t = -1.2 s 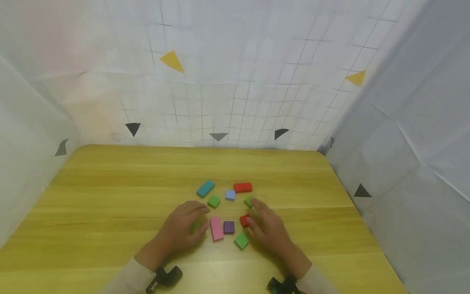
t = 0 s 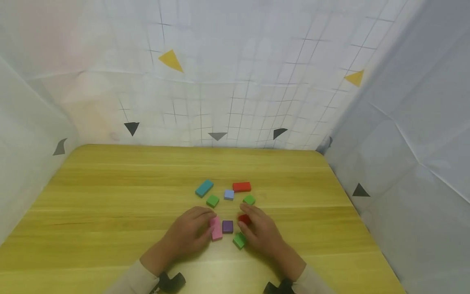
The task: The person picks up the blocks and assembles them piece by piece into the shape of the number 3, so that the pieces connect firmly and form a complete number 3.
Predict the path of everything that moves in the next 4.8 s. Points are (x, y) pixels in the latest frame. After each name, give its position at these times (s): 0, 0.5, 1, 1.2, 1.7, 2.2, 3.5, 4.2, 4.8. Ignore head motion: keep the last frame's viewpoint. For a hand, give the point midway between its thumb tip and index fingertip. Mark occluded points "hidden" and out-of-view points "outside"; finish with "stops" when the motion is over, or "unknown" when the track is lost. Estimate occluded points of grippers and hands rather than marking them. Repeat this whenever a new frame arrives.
purple square block: (228, 226) (228, 226) (228, 226) (228, 226) (228, 226) (228, 225) (230, 219) stops
right hand: (244, 216) (242, 218) (237, 222) (235, 224) (232, 226) (233, 227) (234, 221) stops

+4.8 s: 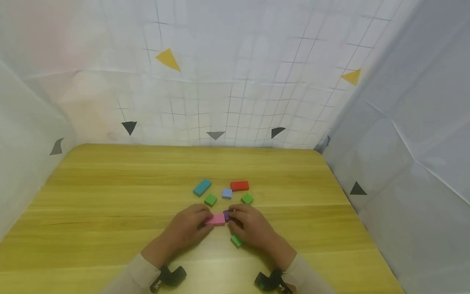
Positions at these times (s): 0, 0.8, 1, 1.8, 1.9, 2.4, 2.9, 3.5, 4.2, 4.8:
right hand: (233, 219) (232, 217) (232, 217) (237, 214) (238, 214) (249, 203) (252, 202) (251, 203) (249, 205) (246, 206)

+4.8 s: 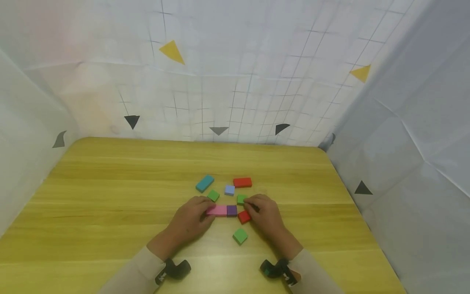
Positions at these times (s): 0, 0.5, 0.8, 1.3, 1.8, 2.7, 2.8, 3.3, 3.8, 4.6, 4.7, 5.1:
right hand: (249, 204) (249, 204) (248, 204) (247, 205) (247, 205) (247, 204) (247, 204) (252, 210) (250, 217) (249, 221) stops

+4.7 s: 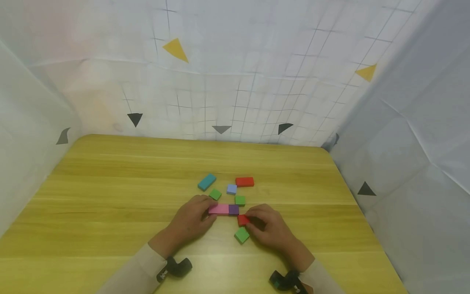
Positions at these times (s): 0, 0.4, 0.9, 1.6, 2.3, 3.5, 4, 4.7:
right hand: (250, 221) (249, 222) (249, 222) (249, 223) (249, 222) (250, 234) (248, 238) (250, 243)

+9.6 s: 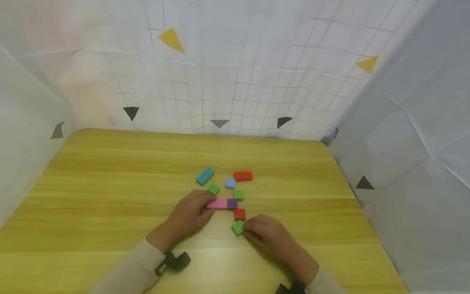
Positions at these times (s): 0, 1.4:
right hand: (248, 233) (263, 209)

